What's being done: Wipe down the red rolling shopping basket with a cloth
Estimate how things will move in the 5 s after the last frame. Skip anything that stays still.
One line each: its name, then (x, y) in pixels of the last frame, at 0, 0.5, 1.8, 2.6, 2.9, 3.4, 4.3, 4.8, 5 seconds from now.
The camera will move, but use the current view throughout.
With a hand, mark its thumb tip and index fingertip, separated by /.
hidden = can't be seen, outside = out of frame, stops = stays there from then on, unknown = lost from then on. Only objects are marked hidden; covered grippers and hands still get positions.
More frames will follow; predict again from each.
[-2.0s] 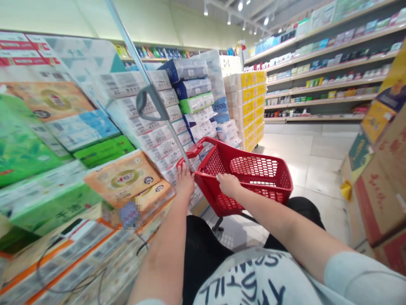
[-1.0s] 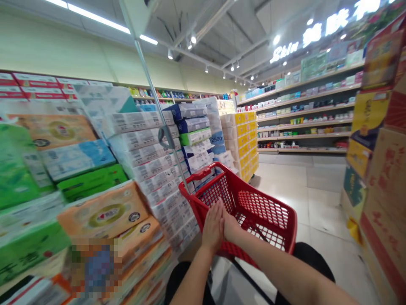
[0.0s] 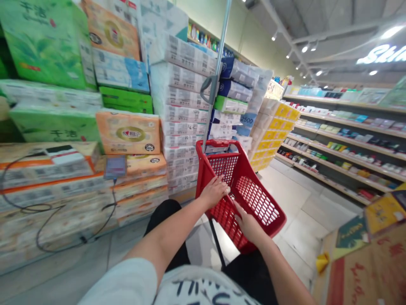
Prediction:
red rolling shopping basket: (238, 197) (237, 194) (234, 196) (234, 198) (234, 199) (238, 188) (241, 186) (232, 183) (230, 186)
small whitish cloth: (228, 190) hidden hidden (216, 188) (215, 187) (234, 195) (239, 189) (230, 190) (229, 200)
left hand: (224, 191)/(227, 187) (225, 192)/(227, 191) (227, 199)/(227, 195) (217, 192)/(217, 181) (216, 194)/(217, 182) (232, 198)/(235, 191) (237, 188)/(237, 188) (232, 183)/(229, 178) (231, 184)/(220, 186)
right hand: (237, 215)/(234, 201) (233, 213)/(228, 209) (228, 225)/(225, 212) (233, 234)/(231, 234) (231, 232)/(230, 234) (244, 212)/(242, 205) (262, 211)/(259, 207) (233, 193)/(230, 184) (232, 203)/(226, 195)

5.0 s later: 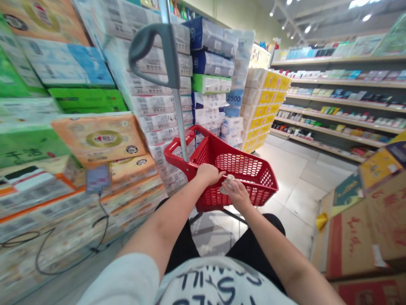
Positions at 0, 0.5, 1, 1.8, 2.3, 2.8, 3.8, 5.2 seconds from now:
red rolling shopping basket: (225, 173) (226, 173) (226, 171) (225, 173) (226, 170) (225, 174) (222, 170) (216, 177)
small whitish cloth: (226, 187) (223, 192) (220, 189) (220, 193) (221, 188) (228, 190) (235, 190) (215, 195)
left hand: (226, 172)/(214, 176) (225, 173)/(227, 168) (225, 173)/(226, 165) (225, 174)/(224, 168) (226, 172)/(224, 167) (227, 173)/(223, 170) (229, 172)/(222, 171) (212, 178)/(207, 177)
right hand: (229, 190)/(223, 184) (223, 194)/(218, 191) (223, 194)/(215, 190) (222, 195)/(216, 191) (225, 191)/(219, 188) (233, 191)/(226, 186) (243, 190)/(233, 185) (219, 200)/(210, 195)

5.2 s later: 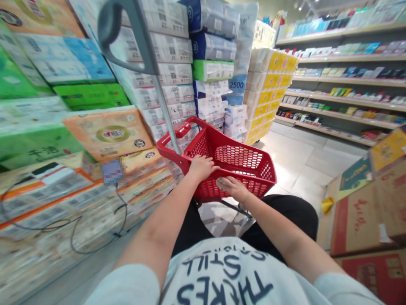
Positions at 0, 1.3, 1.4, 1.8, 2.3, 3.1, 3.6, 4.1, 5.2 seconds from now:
small whitish cloth: (221, 183) (217, 180) (218, 181) (217, 187) (214, 184) (216, 183) (214, 188) (213, 186) (230, 187)
left hand: (218, 167)/(212, 166) (221, 165)/(215, 166) (221, 166)/(215, 166) (221, 166)/(219, 160) (207, 174)/(210, 161) stops
right hand: (225, 188)/(216, 183) (222, 186)/(213, 181) (221, 188)/(214, 185) (216, 190)/(210, 186) (219, 189)/(212, 184) (217, 189)/(213, 184) (215, 189)/(209, 184) (214, 190)/(211, 185) (235, 190)/(229, 186)

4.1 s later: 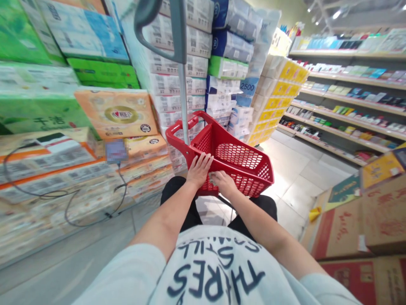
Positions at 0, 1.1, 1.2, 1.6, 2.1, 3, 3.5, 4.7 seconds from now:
small whitish cloth: (213, 179) (229, 182) (230, 182) (234, 187) (236, 184) (245, 189) (252, 188) (247, 187)
right hand: (213, 183)/(211, 177) (233, 186)/(228, 181) (234, 187)/(229, 182) (237, 188)/(232, 185) (240, 185)/(234, 181) (248, 190)/(244, 186) (258, 190)/(255, 184) (250, 187)/(247, 182)

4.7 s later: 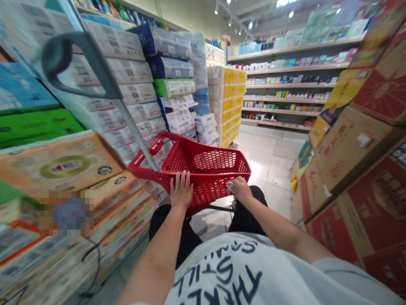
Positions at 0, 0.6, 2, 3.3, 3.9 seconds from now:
small whitish cloth: (232, 186) (220, 190) (197, 197) (194, 185) (204, 187)
right hand: (234, 186)/(229, 182) (223, 189)/(217, 186) (200, 196)/(194, 195) (197, 186)/(191, 184) (207, 186)/(201, 184)

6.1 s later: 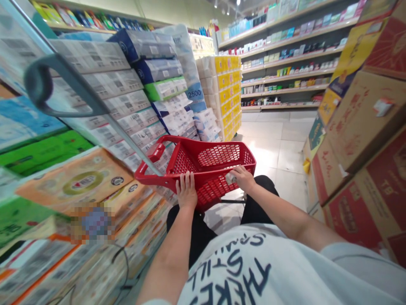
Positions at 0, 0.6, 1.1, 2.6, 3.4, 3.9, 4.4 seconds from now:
small whitish cloth: (230, 177) (239, 178) (246, 180) (218, 178) (202, 183) (204, 185) (207, 198)
right hand: (235, 177)/(229, 174) (244, 178)/(238, 176) (250, 178)/(246, 176) (226, 180)/(218, 176) (210, 183)/(203, 184) (209, 185)/(202, 185) (212, 195)/(206, 196)

